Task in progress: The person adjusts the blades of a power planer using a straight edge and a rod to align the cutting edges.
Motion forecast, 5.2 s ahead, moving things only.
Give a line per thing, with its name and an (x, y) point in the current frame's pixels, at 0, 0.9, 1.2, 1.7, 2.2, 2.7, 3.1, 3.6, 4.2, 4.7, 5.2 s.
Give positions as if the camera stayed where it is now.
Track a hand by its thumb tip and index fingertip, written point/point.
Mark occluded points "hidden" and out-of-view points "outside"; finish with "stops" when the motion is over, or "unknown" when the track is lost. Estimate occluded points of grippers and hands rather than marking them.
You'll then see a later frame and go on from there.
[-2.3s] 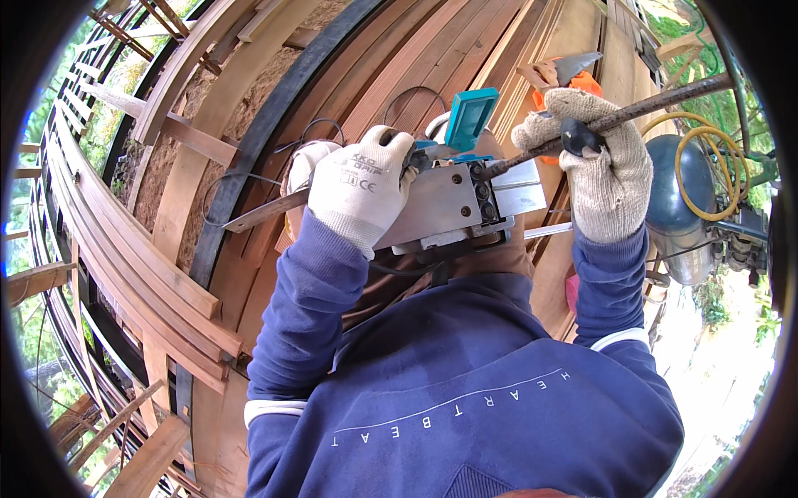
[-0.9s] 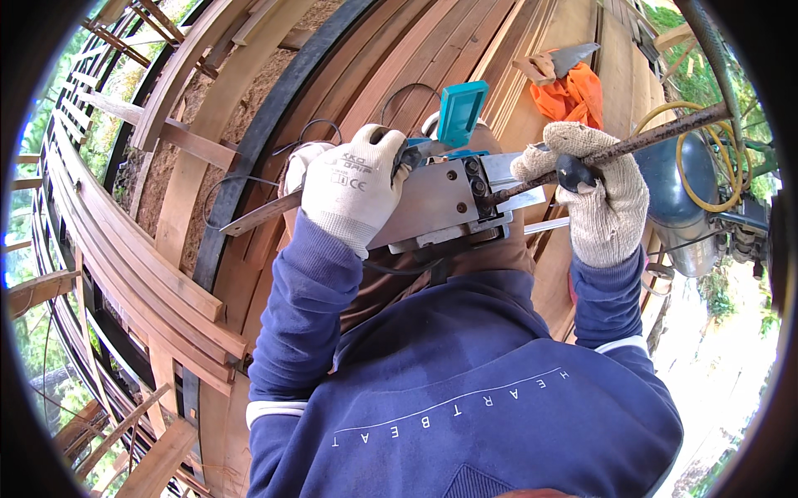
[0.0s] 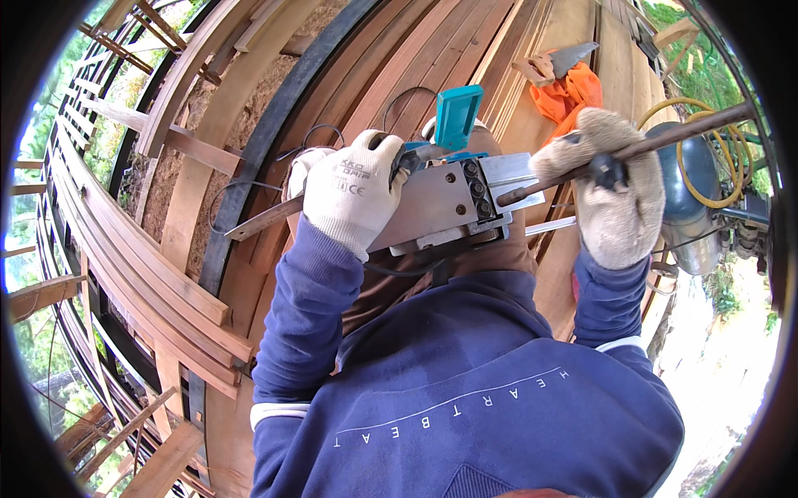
power planer with metal sole: (436, 202) (443, 190) stops
rusty T-handle socket wrench rod: (630, 152) (433, 275) (437, 290) (443, 289) (444, 286) (442, 287) (442, 286) (443, 287) (448, 290) (449, 285) (449, 282)
left hand: (395, 177)/(393, 151) (386, 156)/(384, 135) (390, 158)/(391, 139) (397, 153)/(396, 132) (400, 157)/(397, 136) stops
right hand: (616, 175)/(595, 112) (484, 285)/(490, 265) (481, 284)/(482, 267) (477, 279)/(476, 267) (478, 278)/(478, 257) (477, 276)/(475, 260) (474, 275)/(473, 263) (474, 275)/(474, 263) (480, 277)/(485, 257) stops

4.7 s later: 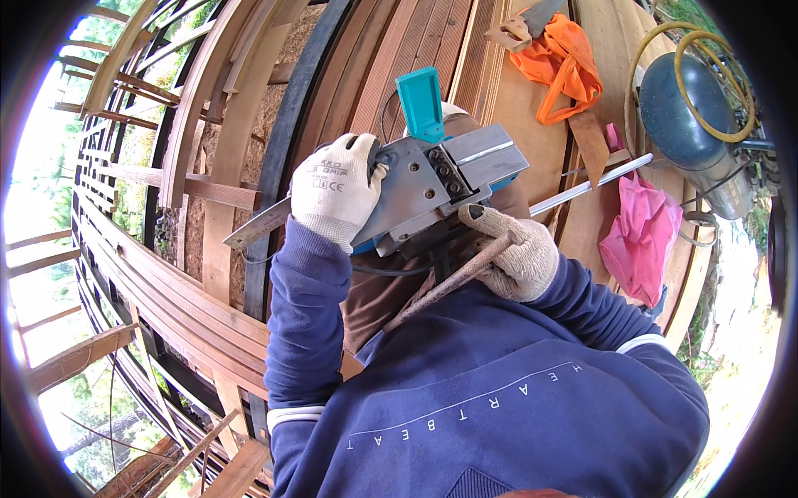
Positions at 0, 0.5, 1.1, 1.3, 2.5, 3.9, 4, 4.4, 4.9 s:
right hand: (483, 268)/(482, 248) (485, 269)/(485, 250) (484, 269)/(479, 248) (484, 270)/(480, 249) (481, 269)/(464, 246) (481, 264)/(472, 247) (481, 264)/(470, 248) (477, 264)/(479, 246) (480, 262)/(468, 234)

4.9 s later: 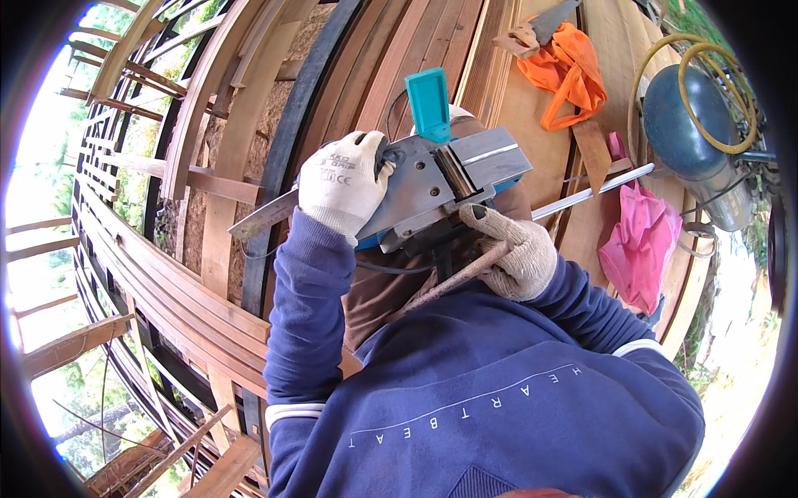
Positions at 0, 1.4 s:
try square with teal handle: (405, 148) (428, 194)
left hand: (383, 167)/(377, 145) (408, 214)/(402, 186)

